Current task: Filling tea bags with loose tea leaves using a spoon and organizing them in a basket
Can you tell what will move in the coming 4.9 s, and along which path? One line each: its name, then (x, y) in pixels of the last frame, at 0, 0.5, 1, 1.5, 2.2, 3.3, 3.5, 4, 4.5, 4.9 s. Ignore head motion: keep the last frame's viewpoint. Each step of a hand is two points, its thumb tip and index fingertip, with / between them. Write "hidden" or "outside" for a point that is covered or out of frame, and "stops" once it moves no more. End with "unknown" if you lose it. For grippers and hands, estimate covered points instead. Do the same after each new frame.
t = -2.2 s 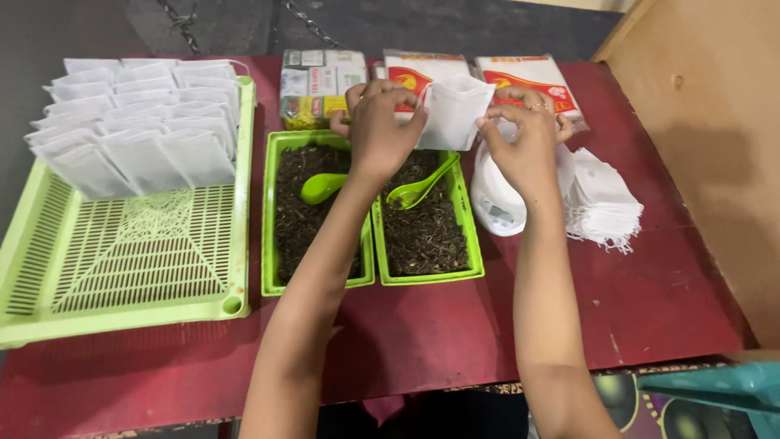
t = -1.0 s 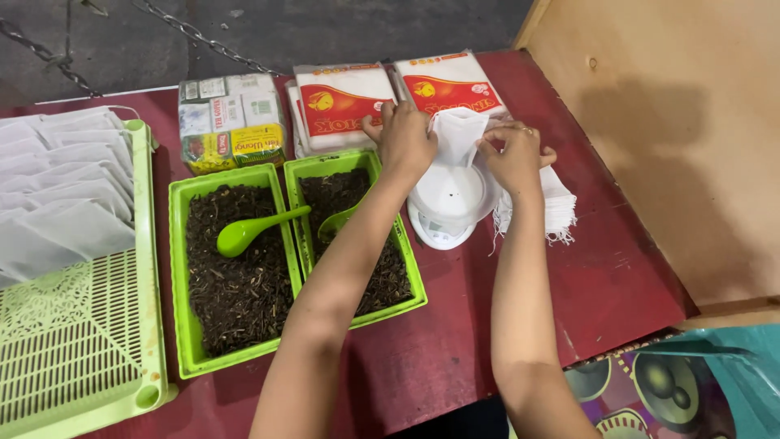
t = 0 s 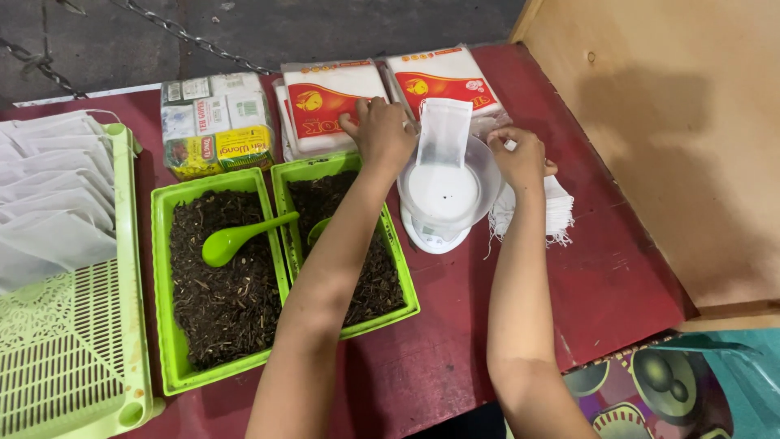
filled white tea bag: (444, 133) (444, 133) (448, 129) (455, 132) (345, 96) outside outside outside stops
left hand: (408, 129)/(403, 125) (417, 128)/(409, 122) (433, 133)/(422, 119) (433, 131)/(429, 124) (303, 105)/(299, 95) outside outside outside outside (154, 144)/(156, 136)
right hand: (489, 141)/(486, 134) (488, 136)/(483, 131) (473, 140)/(470, 129) (471, 140)/(477, 139) (369, 104)/(377, 104) outside outside outside (39, 220)/(23, 214) (217, 154)/(209, 152)

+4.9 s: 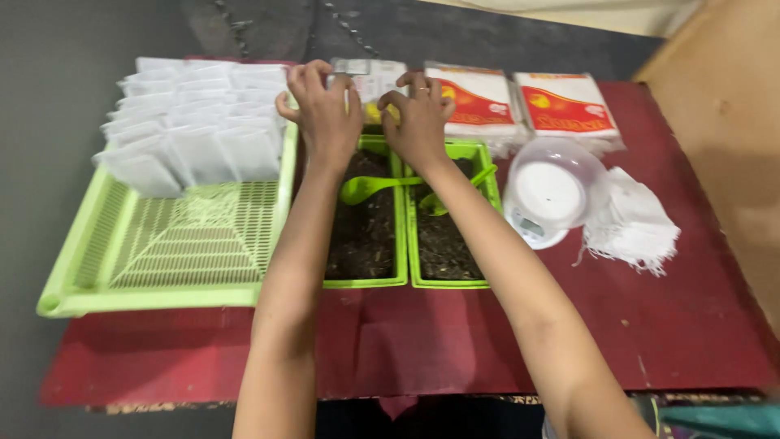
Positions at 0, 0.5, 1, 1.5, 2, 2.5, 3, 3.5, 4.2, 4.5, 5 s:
empty white drawstring tea bag: hidden hidden hidden hidden (632, 209) (648, 198) (553, 114) (443, 124) (432, 184) (445, 180) (455, 180)
left hand: (349, 93)/(352, 88) (525, 115)/(521, 120) (598, 157)/(595, 151) (623, 193)/(621, 185) (616, 205)/(615, 193) (635, 180)/(641, 157) (520, 123)/(522, 117) (413, 137)/(409, 132) (429, 169)/(430, 166) (412, 171)/(411, 169) (425, 177)/(417, 159)
right hand: (387, 113)/(382, 110) (536, 123)/(532, 114) (629, 167)/(634, 159) (620, 203)/(624, 189) (635, 201)/(639, 188) (657, 173)/(661, 164) (560, 132)/(597, 85) (461, 137)/(466, 134) (445, 179)/(446, 175) (454, 170)/(451, 164) (441, 172)/(455, 166)

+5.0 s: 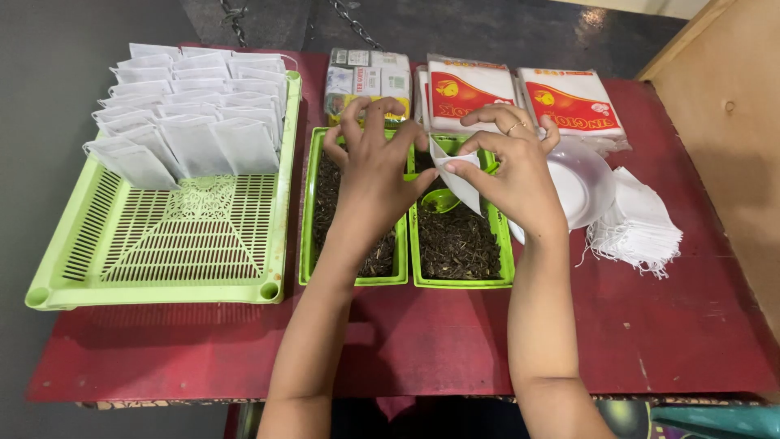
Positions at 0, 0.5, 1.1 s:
empty white drawstring tea bag: (458, 177) (453, 184) (440, 190)
left hand: (427, 173)/(419, 154) (431, 175)/(430, 167) (428, 166)/(429, 160)
right hand: (444, 168)/(459, 162) (435, 173)/(449, 167) (445, 164)/(441, 150)

